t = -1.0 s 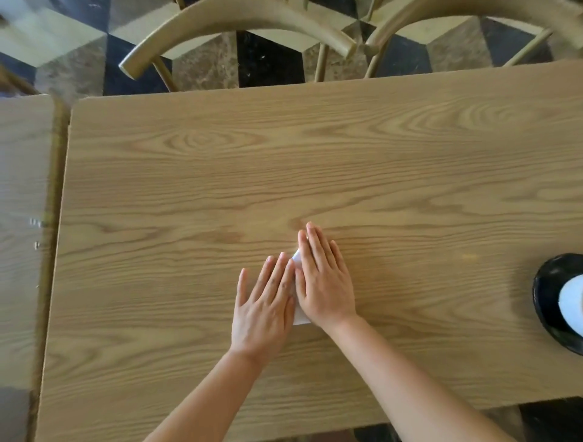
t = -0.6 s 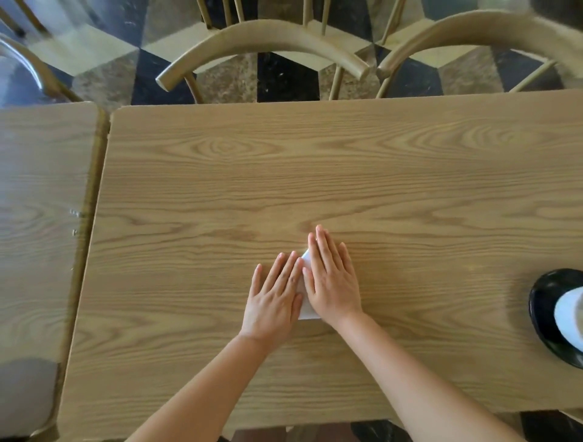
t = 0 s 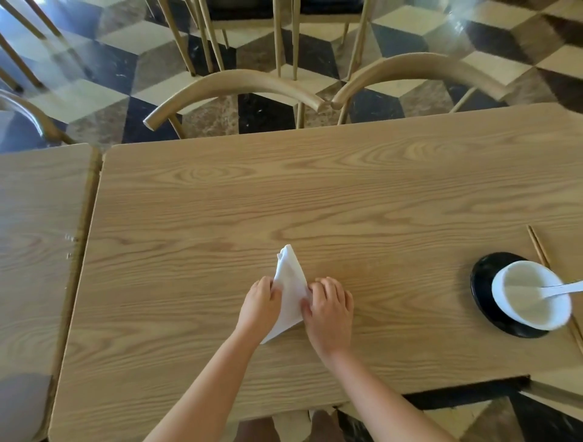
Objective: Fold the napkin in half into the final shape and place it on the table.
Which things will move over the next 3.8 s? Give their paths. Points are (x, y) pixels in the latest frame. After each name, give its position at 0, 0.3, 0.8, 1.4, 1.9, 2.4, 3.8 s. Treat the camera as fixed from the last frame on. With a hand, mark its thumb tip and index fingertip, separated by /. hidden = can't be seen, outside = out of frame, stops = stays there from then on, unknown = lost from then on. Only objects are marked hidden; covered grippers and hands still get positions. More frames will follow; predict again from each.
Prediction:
white folded napkin: (289, 293) (303, 291) (394, 326) outside outside outside outside
left hand: (273, 286)/(275, 298) (291, 279)/(291, 291) (389, 374)/(390, 309) outside outside outside outside
right hand: (305, 303)/(308, 294) (321, 293)/(325, 286) (431, 322)/(432, 311) outside outside outside outside

